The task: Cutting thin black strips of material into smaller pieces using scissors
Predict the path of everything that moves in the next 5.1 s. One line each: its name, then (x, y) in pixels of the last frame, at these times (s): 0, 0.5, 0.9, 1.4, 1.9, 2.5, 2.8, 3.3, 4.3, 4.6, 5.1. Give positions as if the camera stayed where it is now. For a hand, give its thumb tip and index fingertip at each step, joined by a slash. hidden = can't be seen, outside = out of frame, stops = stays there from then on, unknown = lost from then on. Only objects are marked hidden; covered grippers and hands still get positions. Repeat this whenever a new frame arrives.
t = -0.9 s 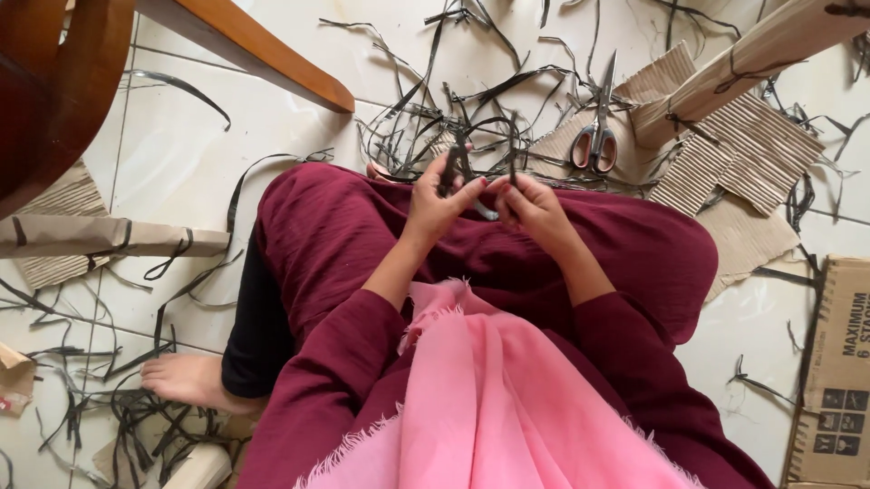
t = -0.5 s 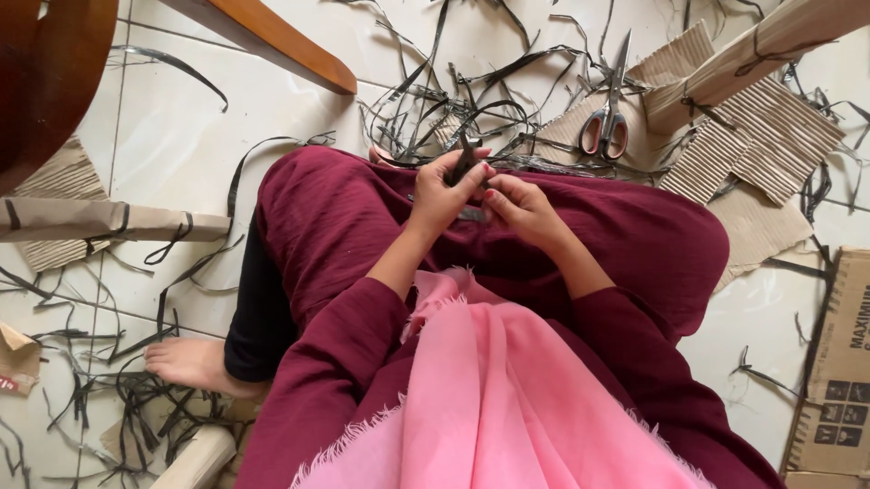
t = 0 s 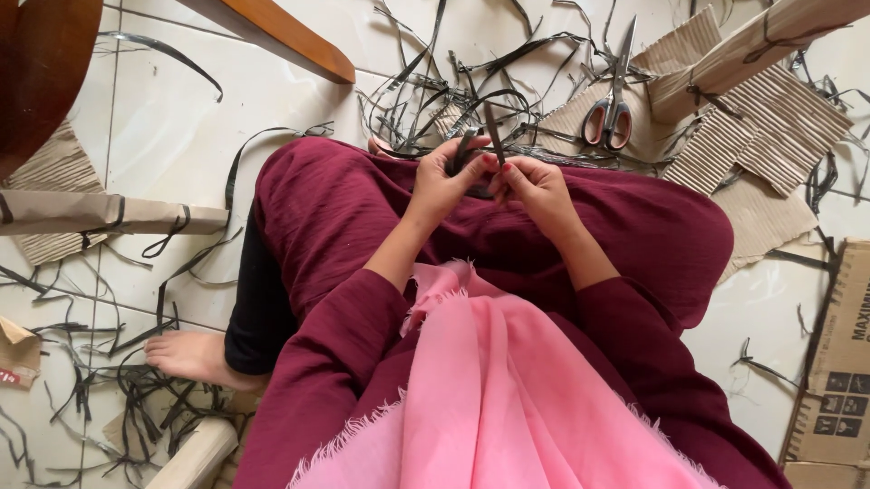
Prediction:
folded black plastic strip: (480, 152) (465, 151) (469, 148) (477, 152) (491, 169) stops
left hand: (497, 156)/(494, 139) (477, 149)/(474, 153) (474, 150)/(471, 149) (483, 157)/(477, 153) (498, 171)/(489, 162) (504, 173)/(496, 168) (502, 173)/(496, 170) (502, 176)/(494, 173) (496, 167)/(492, 163) (491, 158)/(490, 154) (504, 167)/(500, 161)
right hand: (504, 165)/(491, 168) (498, 169)/(493, 157) (488, 173)/(479, 172) (490, 173)/(486, 175) (509, 162)/(504, 162) (509, 164)/(502, 162) (509, 163)/(503, 162) (508, 164)/(503, 163) (505, 169)/(500, 171) (504, 169)/(500, 171) (500, 177)/(496, 179)

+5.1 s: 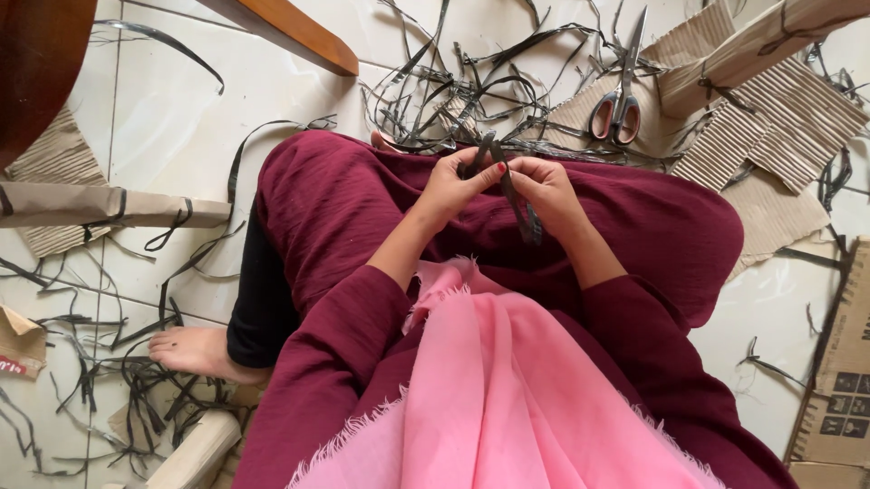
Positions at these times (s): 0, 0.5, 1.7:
left hand: (509, 164)/(505, 158) (484, 144)/(479, 144) (504, 164)/(496, 158)

